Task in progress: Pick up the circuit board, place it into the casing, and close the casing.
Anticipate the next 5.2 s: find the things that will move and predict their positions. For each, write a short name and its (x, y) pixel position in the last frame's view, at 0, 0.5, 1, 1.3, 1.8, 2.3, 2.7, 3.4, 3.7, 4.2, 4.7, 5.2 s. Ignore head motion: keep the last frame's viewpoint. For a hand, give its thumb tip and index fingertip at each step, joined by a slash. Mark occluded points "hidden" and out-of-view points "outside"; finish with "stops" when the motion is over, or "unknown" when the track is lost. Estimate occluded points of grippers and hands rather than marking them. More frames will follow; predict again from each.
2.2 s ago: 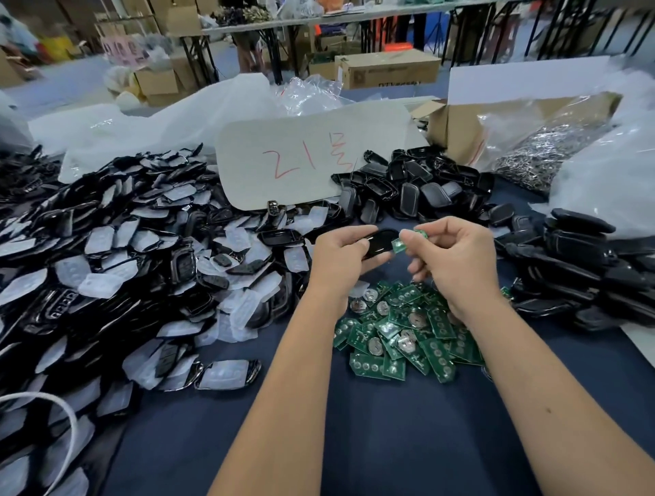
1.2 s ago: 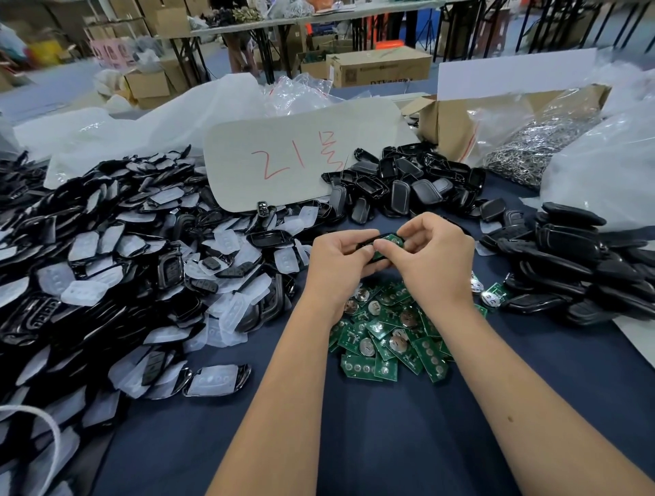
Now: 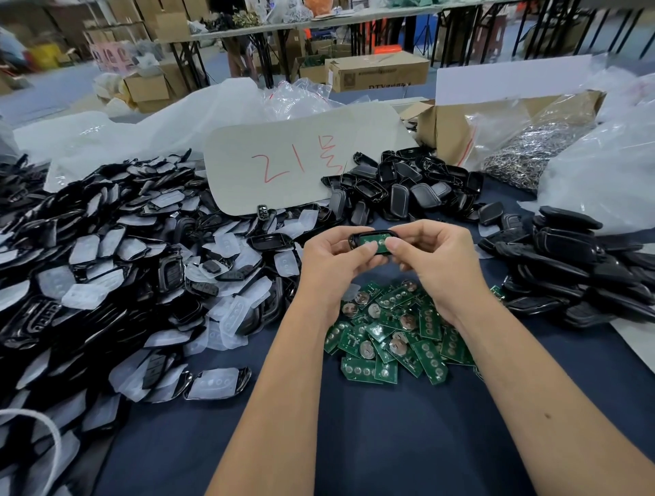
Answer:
black key fob casing: (372, 239) (368, 238) (373, 236) (339, 230) (161, 244) (150, 250) (269, 227) hidden hidden hidden hidden hidden
green circuit board: (375, 244) (373, 242) (378, 241) (344, 238) (166, 248) (153, 253) (272, 230) hidden hidden hidden hidden hidden
black key fob cover with button pad: hidden hidden hidden hidden hidden hidden (304, 233) (392, 241) (405, 230) (400, 228) (400, 227) (411, 216)
left hand: (373, 248)/(373, 233) (370, 248)/(373, 235) (377, 242)/(365, 236) (339, 235)/(334, 244) (160, 242)/(160, 244) (148, 245)/(142, 251) (266, 221)/(259, 216) (381, 237)/(387, 236) (388, 236)/(388, 243) (385, 236)/(394, 227) (385, 237)/(396, 223) (396, 237)/(405, 224)
right hand: (388, 242)/(390, 235) (390, 242)/(386, 232) (386, 237)/(386, 238) (357, 239)/(366, 235) (196, 339)/(211, 339) (177, 337)/(177, 334) (312, 233)/(306, 227) (396, 238)/(394, 227) (411, 221)/(414, 212) (409, 234)/(411, 216) (411, 230)/(407, 206) (401, 223)/(410, 211)

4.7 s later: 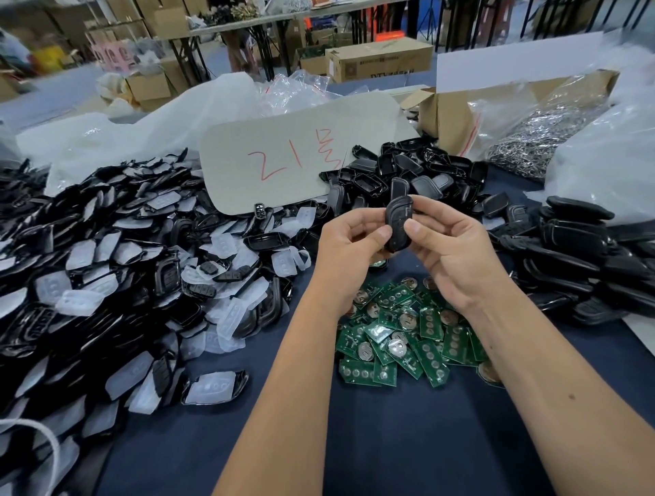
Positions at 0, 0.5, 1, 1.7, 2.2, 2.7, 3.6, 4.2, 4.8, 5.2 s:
black key fob casing: hidden hidden (379, 254) (370, 225) (382, 225) (403, 231) (396, 237) (394, 247) (388, 233) (390, 234)
green circuit board: hidden hidden (380, 256) (371, 226) (384, 224) hidden hidden hidden hidden hidden
black key fob cover with button pad: (398, 223) (409, 211) (418, 215) (405, 224) (404, 229) (409, 227) (398, 234) (395, 243) (388, 230) (390, 231)
left hand: (383, 233)/(393, 219) (394, 234)/(403, 220) (380, 245)/(372, 234) (367, 230)/(360, 214) (381, 229)/(376, 219) (406, 246)/(406, 235) (385, 255)/(388, 235) (387, 258)/(388, 233) (401, 249)/(381, 237) (401, 249)/(384, 236)
right hand: (408, 227)/(405, 201) (399, 219)/(408, 206) (432, 208)/(420, 198) (420, 217)/(402, 208) (414, 219)/(403, 214) (403, 216)/(406, 218) (408, 236)/(402, 223) (388, 257)/(389, 242) (404, 223)/(403, 243) (407, 220)/(421, 248)

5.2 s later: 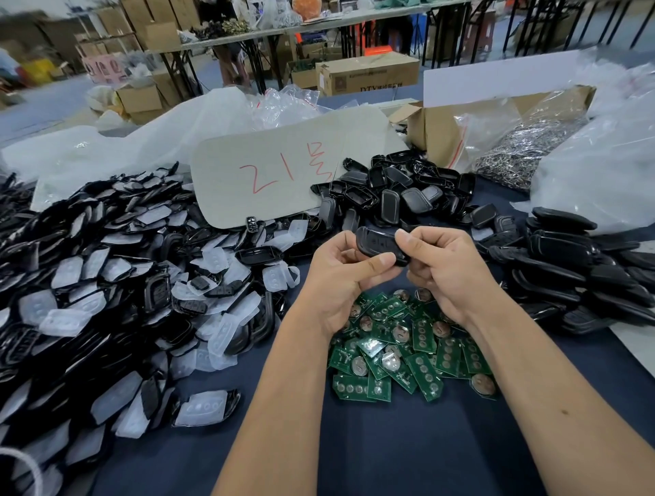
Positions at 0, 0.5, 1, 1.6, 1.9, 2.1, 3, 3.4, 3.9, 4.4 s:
black key fob casing: (382, 248) (371, 244) (379, 236) (380, 236) (377, 235) (368, 231) (517, 236) hidden hidden hidden
black key fob cover with button pad: (382, 244) (371, 241) (379, 238) (380, 238) (377, 237) (368, 233) (517, 236) hidden hidden hidden
left hand: (393, 261)/(376, 249) (384, 262)/(365, 247) (366, 237)/(375, 236) (361, 233)/(376, 236) (359, 233)/(371, 238) (352, 232)/(360, 234) (500, 223)/(493, 233) (450, 237)/(451, 241) (351, 277)/(343, 253) (339, 249)/(334, 249)
right hand: (398, 233)/(413, 261) (405, 223)/(385, 230) (393, 232)/(409, 258) (396, 235)/(401, 252) (395, 236)/(384, 250) (394, 232)/(376, 244) (502, 256)/(512, 226) (462, 225)/(468, 214) (371, 317)/(376, 302) (379, 319)/(385, 306)

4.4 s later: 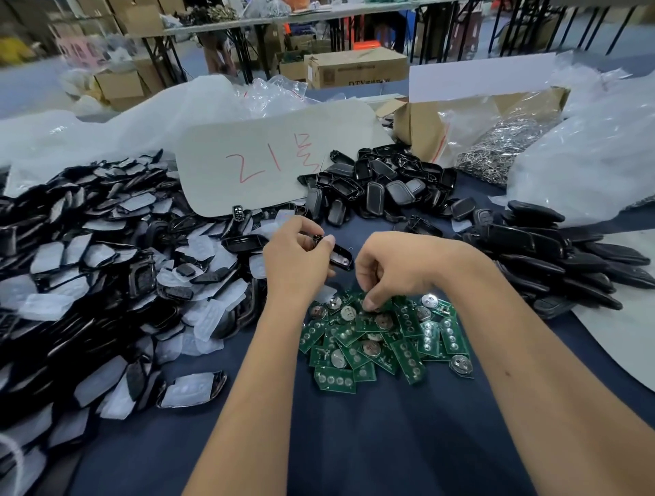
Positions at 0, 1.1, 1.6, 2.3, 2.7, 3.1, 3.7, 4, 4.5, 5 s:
black key fob casing: (334, 254) (350, 251) (355, 248) (356, 241) (327, 220) (170, 248) (124, 268) (111, 262) (93, 268) (304, 248)
green circuit board: (377, 305) (360, 245) (363, 244) (357, 246) (338, 224) (188, 251) (149, 268) (134, 262) (119, 268) (313, 249)
left hand: (325, 238)/(320, 238) (339, 247)/(351, 244) (344, 248)/(348, 245) (344, 247)/(346, 240) (331, 222)/(324, 222) (180, 231)/(184, 240) (141, 260)/(145, 250) (124, 260)/(123, 260) (110, 259)/(93, 260) (300, 240)/(303, 215)
right hand: (363, 305)/(368, 292) (362, 233)/(378, 238) (356, 240)/(372, 237) (365, 245)/(366, 239) (342, 226)/(349, 227) (213, 282)/(206, 282) (187, 382)/(175, 378) (135, 421)/(115, 386) (141, 352)/(142, 353) (365, 210)/(356, 213)

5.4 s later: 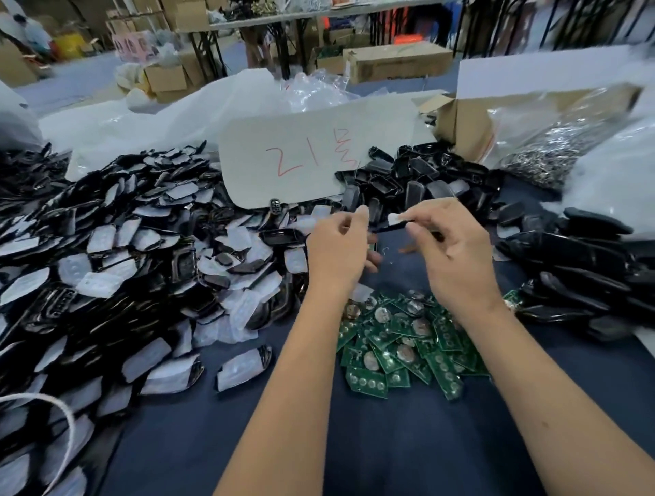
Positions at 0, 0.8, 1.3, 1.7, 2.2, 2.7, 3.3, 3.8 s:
black key fob casing: (370, 243) (360, 225) hidden hidden hidden hidden (372, 238) (378, 229)
green circuit board: (372, 246) hidden hidden hidden hidden hidden (372, 240) (380, 232)
black key fob cover with button pad: (387, 224) (380, 237) (390, 247) (401, 225) (412, 228) (419, 214) (431, 216) (422, 221)
translucent white button pad: (397, 218) (421, 236) hidden hidden hidden hidden hidden hidden
left hand: (360, 210)/(366, 225) (366, 225)/(370, 213) (378, 225)/(381, 222) (390, 225)/(394, 220) (399, 225)/(406, 225) (402, 233)/(402, 233) (375, 239)/(368, 227) (372, 221)/(367, 223)
right hand: (411, 220)/(398, 216) (428, 228)/(440, 215) (389, 258)/(392, 245) (406, 229)/(411, 233) (421, 231)/(419, 211) (412, 228)/(412, 212) (445, 212)/(431, 199) (433, 217)/(421, 204)

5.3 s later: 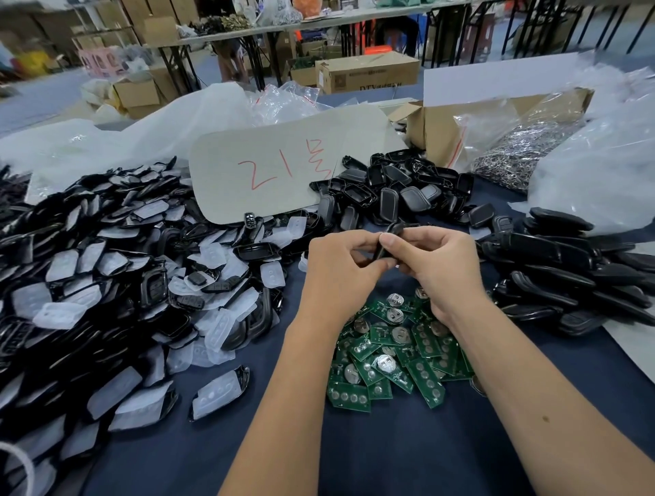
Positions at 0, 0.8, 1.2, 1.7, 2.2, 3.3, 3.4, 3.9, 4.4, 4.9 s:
black key fob casing: (386, 243) (383, 248) (383, 254) (378, 243) (374, 243) (390, 243) (402, 244) (551, 221) hidden hidden
black key fob cover with button pad: (391, 239) (385, 245) (384, 251) (379, 239) (374, 240) (390, 243) (402, 244) (552, 218) hidden hidden
black key fob casing: hidden hidden hidden hidden hidden hidden hidden (447, 240) (451, 230) (380, 229)
left hand: (390, 261)/(392, 238) (373, 267)/(370, 251) (374, 270)/(366, 257) (379, 260)/(368, 239) (384, 262)/(366, 248) (375, 244)/(380, 237) (391, 244)/(389, 228) (555, 229)/(544, 219) (434, 242)/(450, 231) (374, 229)/(381, 234)
right hand: (381, 234)/(390, 235) (389, 244)/(385, 235) (381, 254)/(381, 242) (386, 237)/(390, 212) (393, 229)/(390, 248) (399, 231)/(408, 261) (412, 229)/(419, 261) (571, 213)/(555, 230) (461, 223)/(459, 216) (387, 240)/(373, 223)

